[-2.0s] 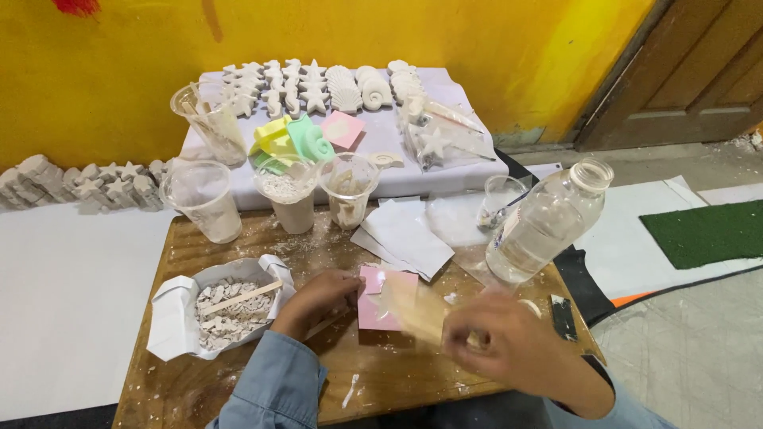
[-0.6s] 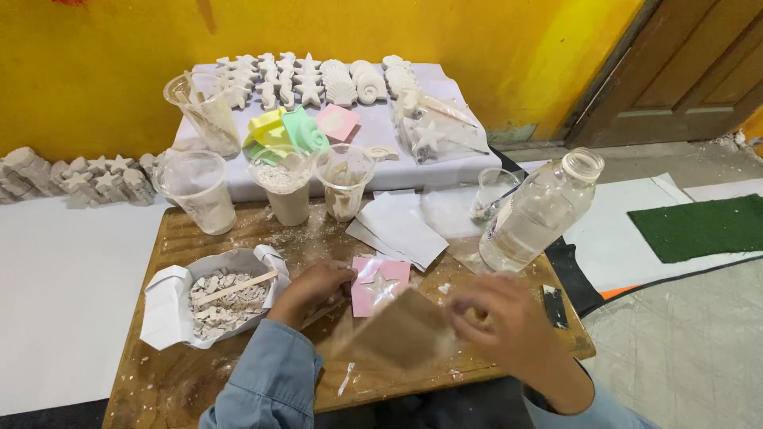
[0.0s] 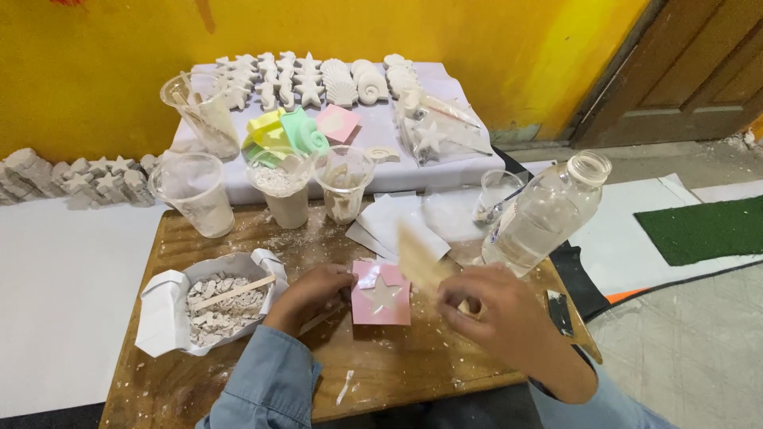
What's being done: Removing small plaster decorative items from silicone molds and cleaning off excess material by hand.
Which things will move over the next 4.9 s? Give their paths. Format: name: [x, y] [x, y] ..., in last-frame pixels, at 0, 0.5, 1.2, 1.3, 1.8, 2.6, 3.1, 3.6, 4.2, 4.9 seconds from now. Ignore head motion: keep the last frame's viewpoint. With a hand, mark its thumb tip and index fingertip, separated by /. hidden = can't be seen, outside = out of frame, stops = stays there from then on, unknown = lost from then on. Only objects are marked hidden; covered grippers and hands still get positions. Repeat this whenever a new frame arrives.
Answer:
popsicle-stick board: [422, 262] [413, 243] [428, 226] [411, 365] [400, 365] [396, 316] [399, 301] [401, 321] [421, 255] [430, 232]
pink star mold: [380, 293] [381, 294] [382, 293] [382, 288] [383, 289] [368, 269] [366, 268] [370, 279] [383, 292] [382, 292]
right hand: [436, 309]/[443, 306] [436, 283]/[423, 277] [446, 258]/[434, 247] [434, 313]/[430, 309] [437, 308]/[425, 305] [443, 273]/[437, 276] [443, 271]/[442, 276] [442, 279]/[437, 276] [439, 299]/[430, 299] [443, 272]/[439, 269]

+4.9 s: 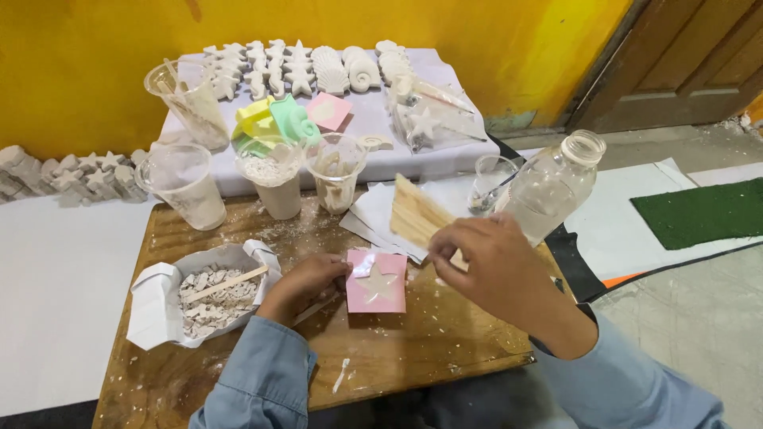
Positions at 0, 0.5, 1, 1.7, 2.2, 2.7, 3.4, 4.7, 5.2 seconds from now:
popsicle-stick board: [420, 218] [420, 218] [422, 223] [415, 236] [403, 258] [391, 290] [407, 249] [399, 363] [390, 363]
right hand: [434, 259]/[429, 255] [430, 262]/[426, 256] [431, 271]/[432, 265] [426, 289]/[428, 286] [424, 296]/[434, 297] [419, 311]/[435, 310] [425, 296]/[428, 297] [428, 317]/[426, 318] [427, 319]/[427, 321]

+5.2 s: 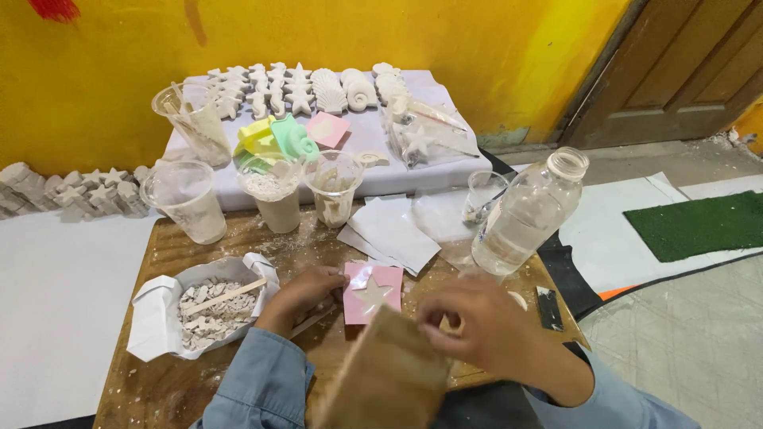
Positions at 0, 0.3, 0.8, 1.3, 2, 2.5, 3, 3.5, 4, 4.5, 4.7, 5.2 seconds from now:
popsicle-stick board: [387, 372] [396, 283] [405, 265] [403, 358] [404, 330] [426, 257] [410, 316] [451, 351] [443, 335] stops
pink star mold: [372, 293] [372, 294] [373, 293] [373, 294] [373, 293] [374, 293] [375, 293] [376, 294] [377, 294] [379, 290] [392, 259] [410, 132]
left hand: [345, 279]/[343, 291] [344, 284]/[340, 289] [345, 282]/[339, 290] [345, 282]/[339, 290] [345, 282]/[337, 291] [346, 283]/[339, 291] [350, 290]/[338, 290] [351, 280]/[342, 290] [352, 283]/[361, 281] [352, 271]/[356, 274] [349, 253]/[356, 256] [356, 266]/[368, 270]
right hand: [423, 329]/[423, 330] [434, 290]/[434, 294] [435, 278]/[432, 285] [434, 337]/[438, 337] [443, 312]/[458, 317] [449, 285]/[460, 286] [433, 333]/[447, 335] [459, 305]/[471, 317] [410, 280]/[403, 269] [399, 267]/[395, 274] [418, 245]/[413, 248] [442, 136]/[438, 139]

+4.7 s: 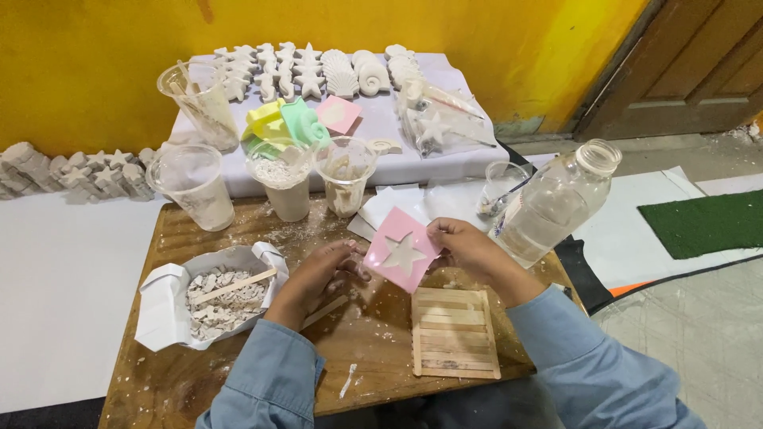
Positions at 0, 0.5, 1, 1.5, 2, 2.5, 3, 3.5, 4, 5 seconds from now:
popsicle-stick board: [454, 332] [454, 332] [454, 332] [454, 332] [454, 332] [454, 332] [454, 332] [454, 332] [454, 332] [470, 330]
pink star mold: [402, 250] [425, 118] [372, 100] [371, 117] stops
pink fish mold: [337, 113] [337, 113] [337, 113] [337, 113] [337, 113] [332, 113] [333, 95] [377, 20] [374, 269] [363, 268]
left hand: [358, 243]/[366, 246] [366, 257]/[377, 261] [371, 262]/[372, 277] [374, 269]/[373, 279] [372, 267]/[372, 278] [375, 274]/[371, 283] [376, 273]/[368, 282] [377, 264]/[372, 280] [320, 227]/[375, 242] [365, 268]/[366, 250]
right hand: [430, 236]/[424, 239] [458, 123]/[453, 126] [397, 113]/[384, 105] [392, 130]/[388, 130] [398, 102]/[392, 104] [353, 116]/[351, 111] [346, 80]/[340, 81] [411, 13]/[398, 7] [386, 228]/[376, 234] [493, 298]/[487, 300]

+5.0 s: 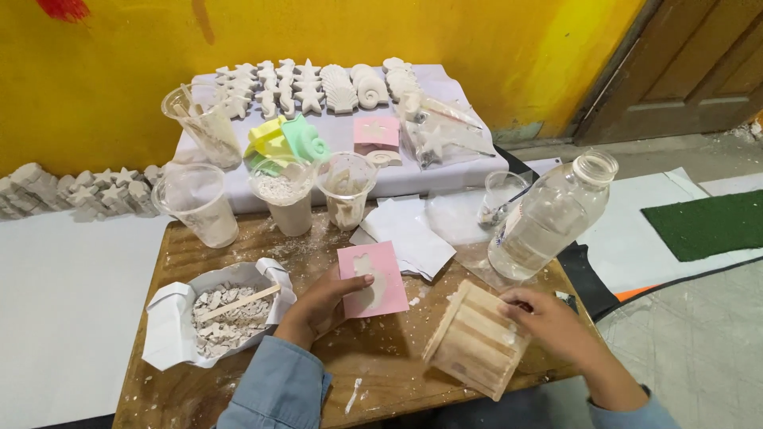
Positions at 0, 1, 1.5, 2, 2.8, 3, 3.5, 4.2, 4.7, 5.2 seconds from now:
popsicle-stick board: [479, 338] [529, 308] stops
pink fish mold: [371, 279] [368, 273] [371, 276] [373, 275] [378, 286] [378, 285] [364, 271] [362, 267] [363, 264] [377, 254]
left hand: [373, 279]/[373, 261] [387, 275]/[366, 251] [401, 280]/[378, 261] [398, 280]/[378, 260] [399, 291]/[384, 268] [398, 293]/[385, 267] [386, 271]/[362, 259] [385, 263]/[360, 256] [393, 266]/[363, 258] [361, 243]/[358, 243]
right hand: [501, 306]/[495, 309] [396, 261]/[391, 254] [389, 273]/[392, 278] [393, 271]/[398, 277] [395, 269]/[397, 274] [395, 270]/[397, 275] [391, 282]/[391, 286] [386, 292]/[383, 293] [386, 282]/[378, 277] [398, 268]/[388, 265]

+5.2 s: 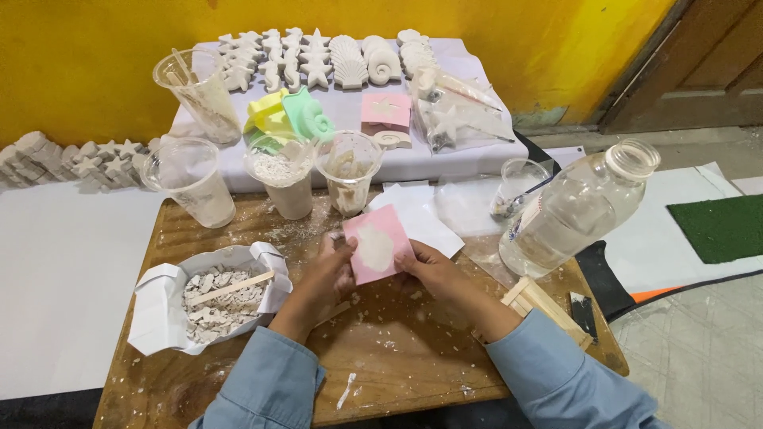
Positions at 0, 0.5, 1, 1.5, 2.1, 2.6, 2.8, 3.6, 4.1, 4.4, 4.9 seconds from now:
pink fish mold: [378, 244] [390, 254] [399, 258] [400, 257] [405, 251] [405, 249] [406, 247] [393, 269] [391, 277] [390, 279] [397, 260]
left hand: [361, 233]/[358, 233] [364, 253]/[369, 261] [381, 259]/[377, 275] [386, 264]/[382, 278] [386, 270]/[384, 280] [388, 277]/[384, 284] [393, 283]/[393, 281] [367, 254]/[374, 261] [365, 250]/[369, 264] [360, 246]/[365, 262] [369, 253]/[375, 261]
right hand: [400, 260]/[390, 257] [388, 272]/[393, 248] [391, 261]/[402, 252] [385, 261]/[396, 248] [393, 257]/[405, 244] [391, 253]/[404, 244] [393, 251]/[404, 243] [371, 283]/[380, 265] [372, 292]/[377, 271] [372, 301]/[375, 279] [387, 265]/[401, 241]

